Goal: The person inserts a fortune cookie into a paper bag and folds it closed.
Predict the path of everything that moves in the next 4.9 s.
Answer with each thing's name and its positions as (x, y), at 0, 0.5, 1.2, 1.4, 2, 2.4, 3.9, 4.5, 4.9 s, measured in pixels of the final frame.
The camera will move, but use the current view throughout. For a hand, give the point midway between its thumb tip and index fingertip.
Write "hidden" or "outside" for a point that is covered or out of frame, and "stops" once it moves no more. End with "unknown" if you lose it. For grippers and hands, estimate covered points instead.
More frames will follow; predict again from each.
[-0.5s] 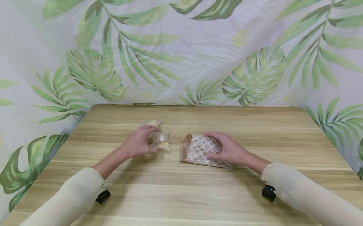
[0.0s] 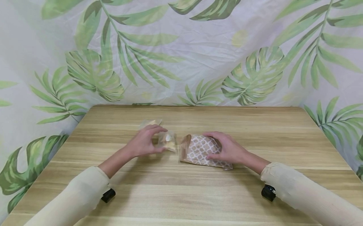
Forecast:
wrapped fortune cookie: (168, 142) (173, 142) (177, 144) (178, 145) (179, 146) (178, 146) (182, 148) (184, 149) (185, 149)
left hand: (160, 139) (164, 139) (169, 141) (169, 142) (170, 143) (170, 142) (178, 149) (181, 148) (176, 147)

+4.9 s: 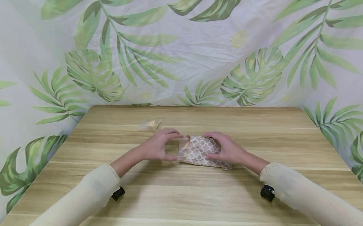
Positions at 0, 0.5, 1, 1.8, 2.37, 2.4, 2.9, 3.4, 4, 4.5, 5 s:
left hand: (175, 147) (176, 148) (178, 148) (182, 146) (175, 143) (174, 143) (163, 135) (157, 132) (151, 125) (148, 122) (147, 123)

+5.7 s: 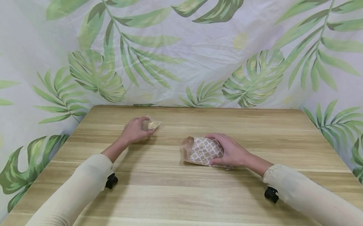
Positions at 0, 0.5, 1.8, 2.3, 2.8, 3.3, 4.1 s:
wrapped fortune cookie: (151, 126) (152, 124) (151, 125) (155, 126) (163, 128) (169, 131) (175, 137)
left hand: (146, 125) (146, 123) (145, 124) (149, 126) (156, 128) (160, 131) (166, 137)

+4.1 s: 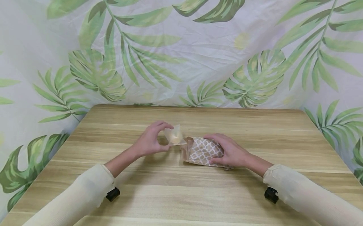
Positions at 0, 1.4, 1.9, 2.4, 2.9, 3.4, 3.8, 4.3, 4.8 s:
wrapped fortune cookie: (175, 137) (177, 148) (179, 150) (181, 150) (185, 150) (181, 148) (180, 150) (184, 150) (186, 149)
left hand: (166, 137) (169, 148) (171, 148) (173, 149) (178, 148) (173, 146) (172, 148) (178, 147) (181, 148)

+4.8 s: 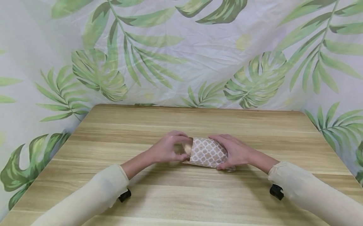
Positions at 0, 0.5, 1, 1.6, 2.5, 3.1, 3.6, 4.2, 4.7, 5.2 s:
left hand: (182, 148) (175, 144) (174, 146) (179, 149) (186, 149) (179, 145) (175, 143) (178, 145) (183, 144) (188, 138)
right hand: (206, 151) (207, 150) (207, 150) (207, 150) (206, 150) (207, 150) (210, 150) (212, 144) (208, 143) (205, 141)

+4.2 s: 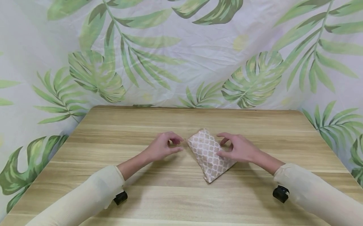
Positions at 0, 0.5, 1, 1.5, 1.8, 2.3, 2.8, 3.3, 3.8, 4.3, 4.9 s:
patterned brown paper bag: (209, 154) (204, 152) (201, 149) (199, 143) (199, 137) stops
left hand: (176, 145) (181, 145) (186, 138) (185, 131) (185, 130) (188, 134) (185, 134) (187, 138) (191, 128) (191, 124) (190, 123)
right hand: (210, 144) (206, 143) (203, 141) (203, 137) (204, 134) (205, 133) (203, 132) (199, 134) (200, 128) (198, 124) (198, 124)

